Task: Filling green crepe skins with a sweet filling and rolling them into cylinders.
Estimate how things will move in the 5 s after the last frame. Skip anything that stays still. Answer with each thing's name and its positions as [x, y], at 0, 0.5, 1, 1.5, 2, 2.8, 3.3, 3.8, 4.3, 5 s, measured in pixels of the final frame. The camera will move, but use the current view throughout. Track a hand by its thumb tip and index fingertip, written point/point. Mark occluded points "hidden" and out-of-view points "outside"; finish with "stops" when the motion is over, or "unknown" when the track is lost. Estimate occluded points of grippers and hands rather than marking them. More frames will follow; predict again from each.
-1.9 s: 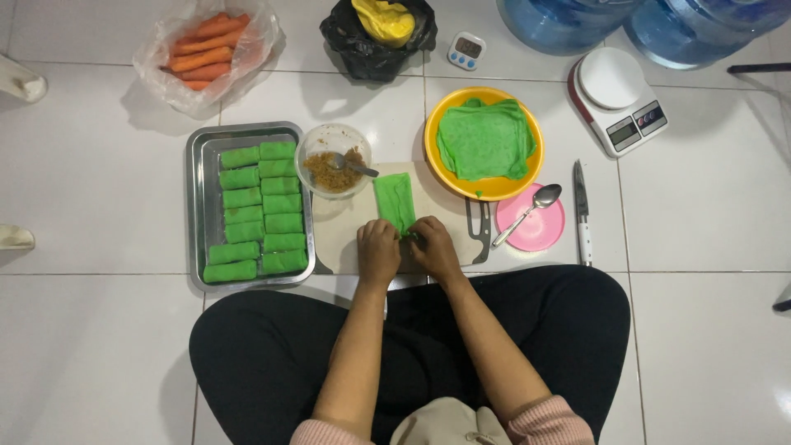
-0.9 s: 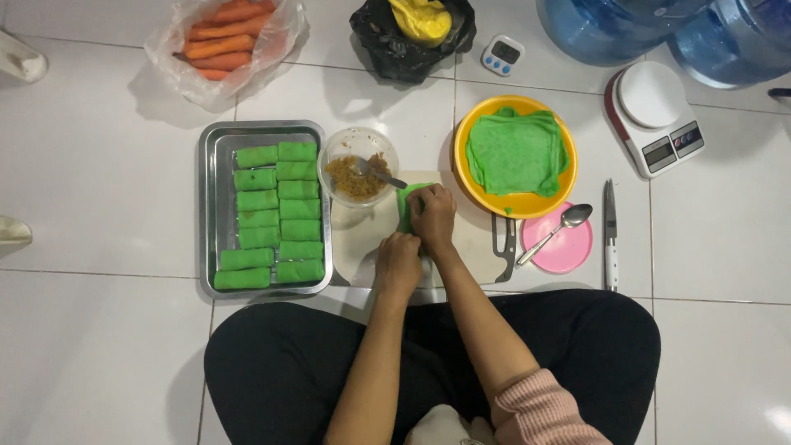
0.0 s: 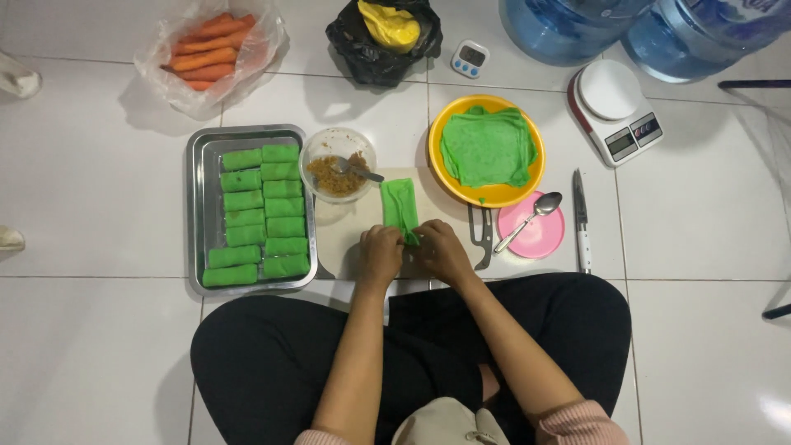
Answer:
left hand: [400, 246]/[403, 243] [393, 237]/[401, 221] [398, 239]/[399, 223] [390, 256]/[399, 242] [389, 249]/[403, 238] [390, 227]/[398, 222] [396, 235]/[403, 226] [393, 234]/[400, 219] [393, 229]/[401, 216] [391, 243]/[400, 231]
right hand: [422, 253]/[412, 232] [415, 256]/[405, 235] [421, 265]/[405, 237] [415, 250]/[405, 234] [413, 246]/[401, 235] [414, 222]/[406, 219] [415, 235]/[403, 230] [423, 230]/[405, 217] [422, 229]/[408, 218] [427, 238]/[408, 231]

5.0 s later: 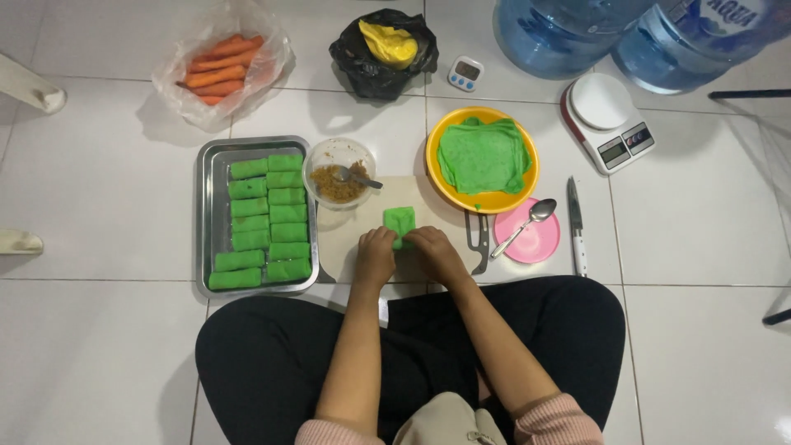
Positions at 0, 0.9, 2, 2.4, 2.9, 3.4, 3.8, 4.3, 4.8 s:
left hand: [388, 249]/[397, 238] [386, 238]/[390, 231] [393, 248]/[385, 218] [385, 249]/[392, 227] [389, 249]/[394, 229] [392, 242]/[392, 227] [392, 240]/[391, 224] [391, 242]/[392, 230] [391, 250]/[391, 237]
right hand: [422, 244]/[403, 237] [416, 238]/[411, 227] [421, 232]/[405, 213] [416, 231]/[402, 222] [419, 233]/[400, 209] [410, 243]/[403, 226] [414, 241]/[407, 222] [420, 238]/[410, 228] [415, 249]/[415, 238]

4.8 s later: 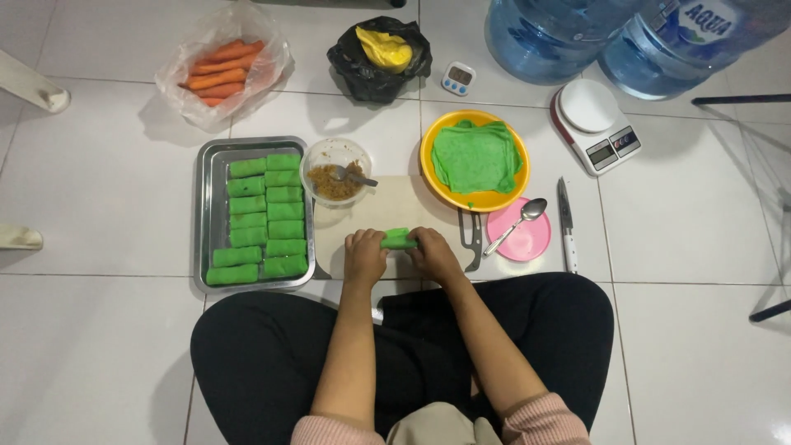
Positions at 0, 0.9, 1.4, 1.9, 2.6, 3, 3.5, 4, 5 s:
green filled crepe roll: [397, 240] [394, 234] [388, 234] [387, 242] [407, 264] [396, 269] [355, 265] [303, 235] [258, 220]
left hand: [386, 251]/[386, 239] [389, 238]/[389, 230] [388, 245]/[382, 220] [389, 229]/[384, 234] [402, 259]/[397, 248] [385, 265]/[374, 247] [243, 200]/[234, 198] [223, 206]/[223, 201] [211, 210]/[217, 207]
right hand: [410, 250]/[409, 239] [416, 244]/[401, 230] [403, 241]/[391, 223] [390, 253]/[388, 237] [409, 271]/[410, 253] [400, 271]/[400, 258] [350, 261]/[347, 252] [299, 231]/[300, 222] [242, 222]/[237, 216]

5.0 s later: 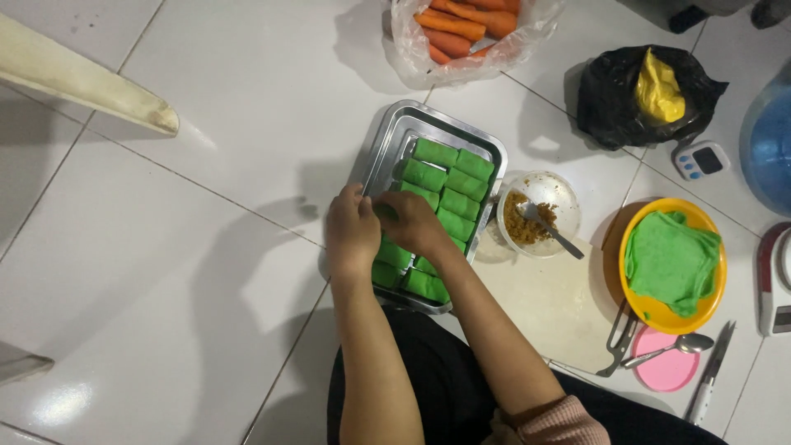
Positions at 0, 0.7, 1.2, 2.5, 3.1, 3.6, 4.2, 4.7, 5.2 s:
green filled crepe roll: [386, 213] [380, 210] [375, 209] [350, 218] stops
left hand: [362, 200]/[360, 188] [363, 200]/[361, 188] [363, 201]/[362, 190] [581, 357]/[583, 347] [596, 292]/[604, 282] [588, 279]/[597, 275] [628, 275]/[629, 275] [666, 309]/[682, 309] [615, 305]/[606, 289]
right hand: [378, 218]/[372, 204] [371, 211]/[360, 198] [386, 204]/[376, 198] [622, 340]/[615, 331] [614, 316]/[617, 302] [604, 309]/[607, 297] [613, 298]/[623, 285] [623, 293]/[632, 280] [648, 293]/[650, 287]

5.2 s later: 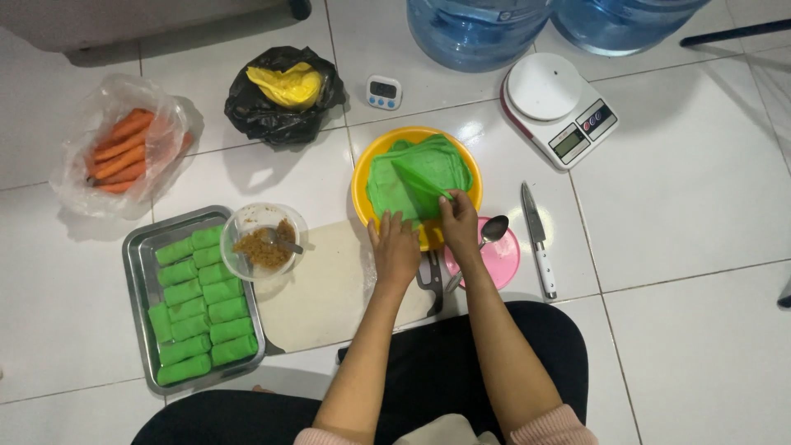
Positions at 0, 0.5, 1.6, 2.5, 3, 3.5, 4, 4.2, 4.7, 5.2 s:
green crepe skin: [428, 180] [450, 172] [385, 301] [360, 317] [360, 308] [346, 293] [348, 289] [342, 294] [347, 285] [356, 280]
left hand: [416, 232]/[409, 223] [407, 235]/[406, 224] [364, 311]/[381, 302] [332, 318]/[328, 315] [329, 307]/[321, 297] [323, 315]/[320, 301] [327, 316]/[322, 303] [335, 304]/[329, 296] [350, 293]/[345, 292] [361, 290]/[356, 290]
right hand: [443, 199]/[443, 193] [475, 185]/[472, 181] [417, 294]/[410, 285] [398, 292]/[403, 288] [394, 290]/[399, 284] [385, 302]/[390, 295] [387, 292]/[395, 284] [358, 335]/[350, 310] [359, 312]/[358, 299] [370, 293]/[371, 293]

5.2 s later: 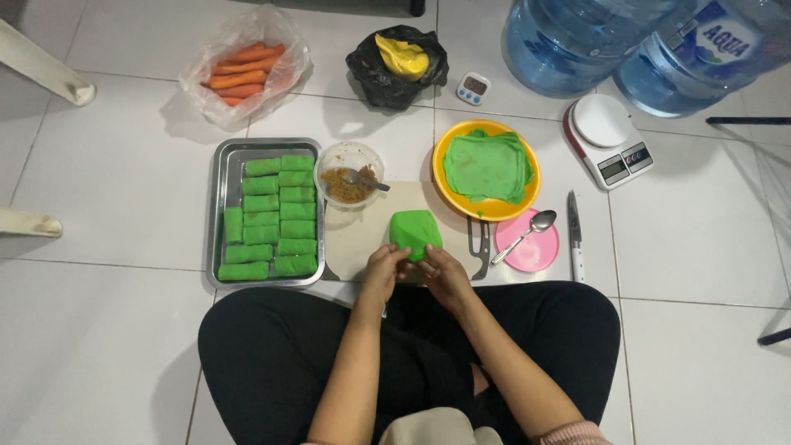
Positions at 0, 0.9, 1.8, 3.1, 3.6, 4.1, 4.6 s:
green crepe skin: [415, 234] [426, 251] [423, 265] [412, 229] [410, 207] [404, 231] [402, 229]
left hand: [410, 248]/[403, 249] [407, 249]/[404, 254] [392, 268]/[386, 247] [382, 229]/[377, 214] [377, 226]/[375, 213] [372, 257]/[376, 244] [365, 230]/[369, 212]
right hand: [429, 245]/[424, 248] [446, 239]/[445, 238] [456, 258]/[458, 256] [444, 229]/[443, 221] [445, 225]/[444, 215] [433, 264]/[437, 256] [438, 221]/[437, 214]

